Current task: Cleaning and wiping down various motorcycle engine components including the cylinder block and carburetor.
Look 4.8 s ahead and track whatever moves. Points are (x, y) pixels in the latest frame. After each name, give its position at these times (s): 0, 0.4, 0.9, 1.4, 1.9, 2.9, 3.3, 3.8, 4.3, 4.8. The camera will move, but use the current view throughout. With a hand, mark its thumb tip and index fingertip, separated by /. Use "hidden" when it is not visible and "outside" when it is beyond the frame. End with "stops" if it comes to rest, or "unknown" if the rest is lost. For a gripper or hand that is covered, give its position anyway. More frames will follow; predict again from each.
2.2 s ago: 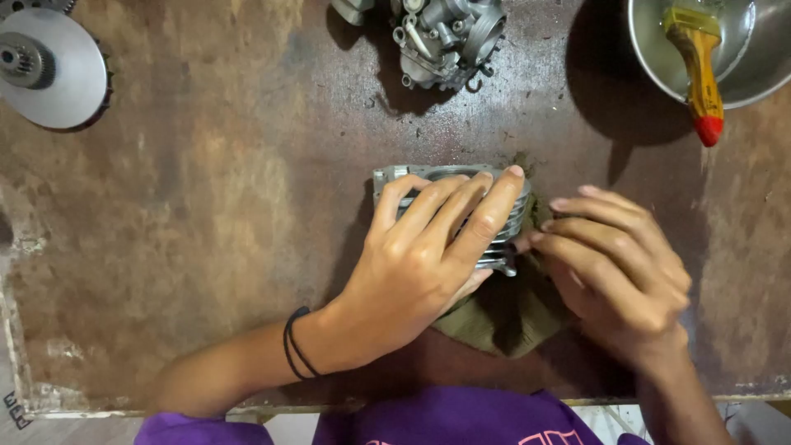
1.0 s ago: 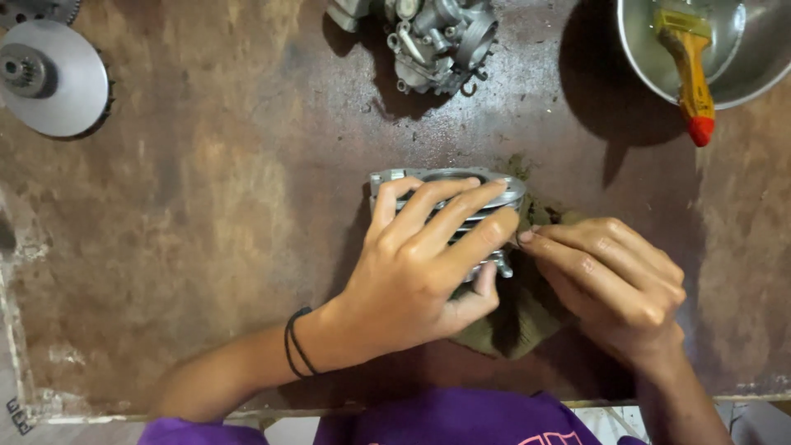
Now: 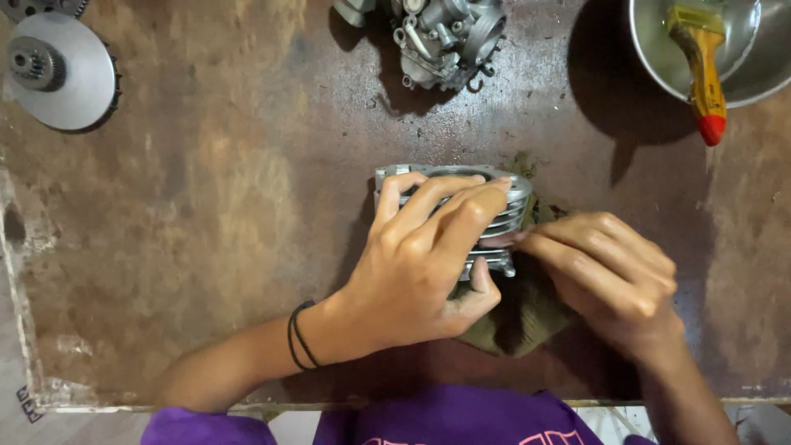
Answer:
folded brown sandpaper strip: (504, 240) (509, 234) (502, 241) (490, 241) (493, 237) hidden hidden hidden (573, 217) (543, 237)
left hand: (480, 262)/(501, 191) (481, 239)/(502, 183) (491, 242)/(505, 185) (469, 256)/(497, 186) (459, 237)/(476, 177) (437, 202)/(462, 165) (441, 204)/(461, 161) (439, 204)/(452, 166) (432, 205)/(447, 164) (446, 237)/(473, 200)
right hand: (543, 249)/(532, 231) (550, 247)/(537, 228) (539, 262)/(515, 235) (533, 255)/(495, 234) (538, 255)/(501, 237) (548, 258)/(489, 220) (535, 248)/(481, 219) (546, 255)/(495, 217) (624, 252)/(596, 211) (570, 254)/(567, 232)

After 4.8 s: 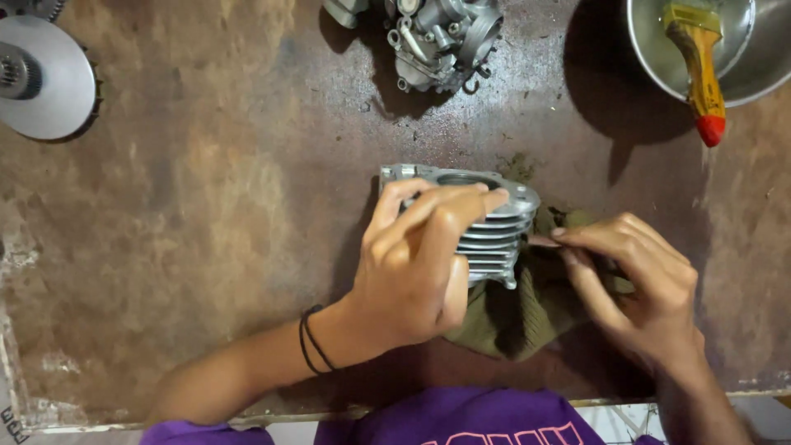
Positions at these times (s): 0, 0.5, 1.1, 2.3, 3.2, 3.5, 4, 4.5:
folded brown sandpaper strip: (546, 240) (548, 253) (574, 229) (514, 249) (505, 246) (518, 250) (492, 250) (526, 240)
left hand: (451, 244)/(479, 207) (450, 242)/(483, 194) (453, 239)/(488, 195) (487, 254)/(500, 197) (459, 256)/(490, 190) (455, 258)/(485, 198) (478, 261)/(499, 226) (490, 266)/(493, 251)
right hand: (574, 256)/(571, 235) (578, 256)/(582, 250) (596, 244)/(578, 223) (559, 263)/(537, 242) (550, 264)/(525, 239) (560, 262)/(537, 243) (526, 258)/(519, 240) (560, 252)/(559, 238)

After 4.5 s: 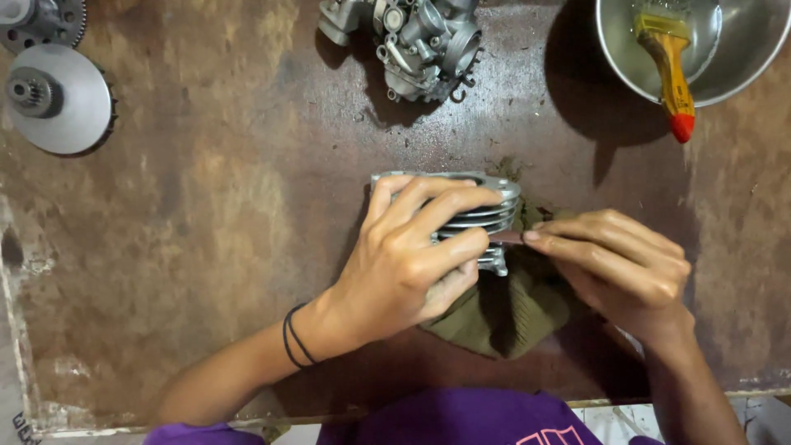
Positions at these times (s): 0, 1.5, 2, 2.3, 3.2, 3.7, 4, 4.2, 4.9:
finned metal cylinder block: (450, 220) (446, 221) (448, 219) (447, 224) (442, 233) (436, 232) (440, 230) (440, 229) (444, 224)
folded brown sandpaper strip: (509, 237) (499, 225) (491, 223) (487, 225) (477, 228) (526, 211) (473, 216) (505, 210) (510, 202)
left hand: (474, 260)/(474, 245) (454, 260)/(460, 231) (448, 256)/(452, 229) (442, 254)/(456, 217) (437, 245)/(459, 186) (436, 244)/(455, 186) (436, 241)/(458, 184) (436, 246)/(457, 184) (436, 238)/(457, 183)
right hand: (543, 248)/(538, 234) (549, 224)/(536, 213) (539, 226)/(518, 212) (543, 226)/(521, 215) (528, 231)/(513, 215) (574, 204)/(567, 193) (534, 217)/(515, 200) (552, 212)/(540, 195) (543, 206)/(540, 189)

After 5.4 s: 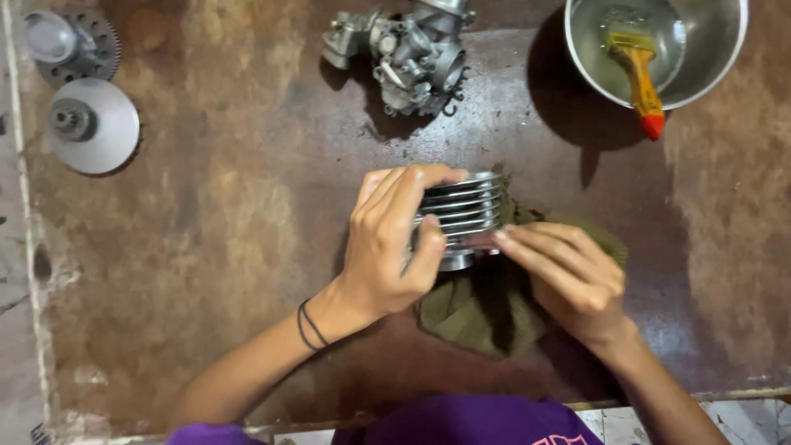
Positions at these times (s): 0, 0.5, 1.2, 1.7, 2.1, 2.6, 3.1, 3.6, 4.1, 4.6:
finned metal cylinder block: (442, 219) (443, 224) (444, 223) (431, 216) (416, 170) (413, 193) (409, 212) (413, 252) (403, 269) (419, 262)
olive green cloth: (507, 299) (507, 299) (507, 299) (507, 299) (507, 299) (534, 271) (459, 215) (443, 212) (439, 224) (437, 234)
folded brown sandpaper strip: (483, 240) (501, 185) (498, 164) (500, 231) (540, 169) (557, 117) stops
left hand: (432, 220)/(449, 180) (432, 224)/(444, 183) (455, 256)/(471, 156) (435, 271)/(445, 157) (425, 212)/(383, 106) (411, 220)/(379, 130) (440, 263)/(396, 154) (439, 293)/(411, 204) (441, 307)/(451, 233) (416, 311)/(387, 222)
right hand: (527, 253)/(505, 235) (522, 222)/(503, 189) (529, 196)/(494, 165) (545, 233)/(504, 217) (574, 194)/(576, 163) (570, 243)/(586, 208) (470, 140)/(435, 128) (437, 155)/(444, 162) (458, 213)/(453, 183) (429, 242)/(421, 195)

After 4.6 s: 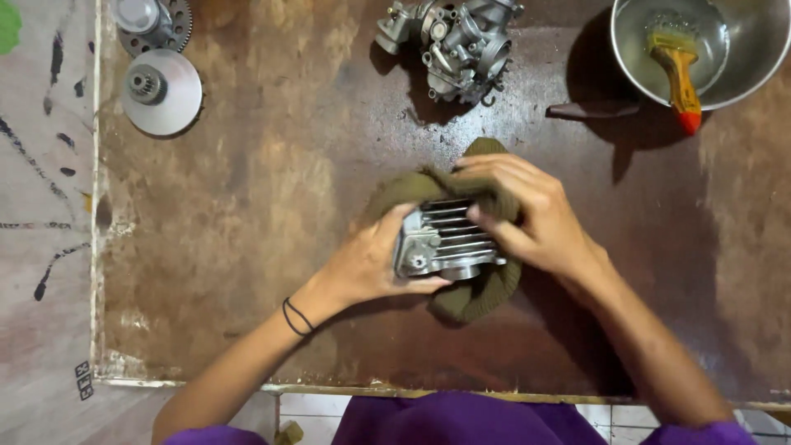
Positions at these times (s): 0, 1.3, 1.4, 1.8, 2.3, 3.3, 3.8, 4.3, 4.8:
finned metal cylinder block: (450, 237) (471, 208) (474, 206) (477, 197) (485, 206) (483, 208) (491, 208) (480, 186) (481, 187)
olive green cloth: (476, 204) (496, 269) (496, 272) (530, 259) (531, 257) (510, 291) (517, 291) (500, 260) (498, 275)
left hand: (441, 288)/(421, 200) (430, 186)/(439, 151) (439, 188)/(448, 164) (427, 200)/(443, 152) (472, 189)/(503, 155) (442, 180)/(498, 149) (455, 193)/(493, 146) (463, 183)/(466, 141) (491, 149)/(499, 128)
right hand: (464, 215)/(459, 172) (496, 302)/(471, 274) (480, 291)/(462, 268) (521, 327)/(539, 273) (477, 324)/(476, 255) (441, 336)/(462, 284) (450, 293)/(458, 300) (460, 249)/(490, 208) (452, 288)/(482, 249)

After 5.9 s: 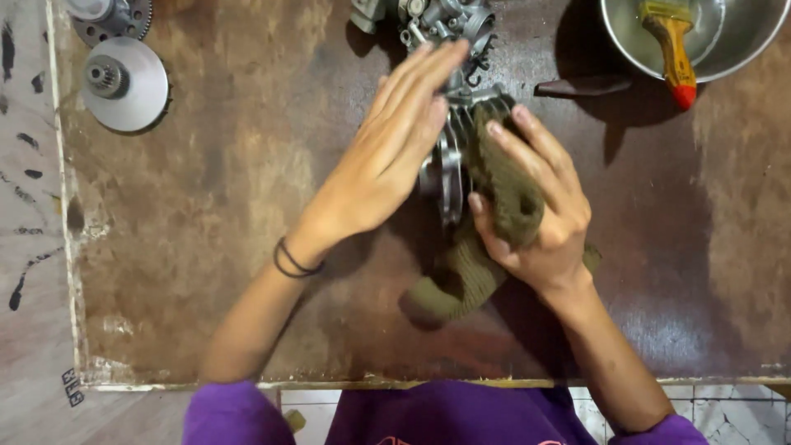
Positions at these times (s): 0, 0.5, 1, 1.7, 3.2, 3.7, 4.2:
finned metal cylinder block: (470, 155) (482, 136) (485, 136) (471, 145) (268, 85) outside outside
olive green cloth: (497, 216) (478, 233) (490, 255) (490, 264) hidden hidden (592, 210)
left hand: (446, 121)/(451, 55) (466, 195)/(455, 99) (486, 203)/(466, 94) (484, 197)/(444, 95) (300, 94)/(249, 68) outside outside
right hand: (474, 188)/(493, 140) (446, 204)/(453, 164) (454, 256)/(477, 203) (495, 270)/(492, 215) unknown

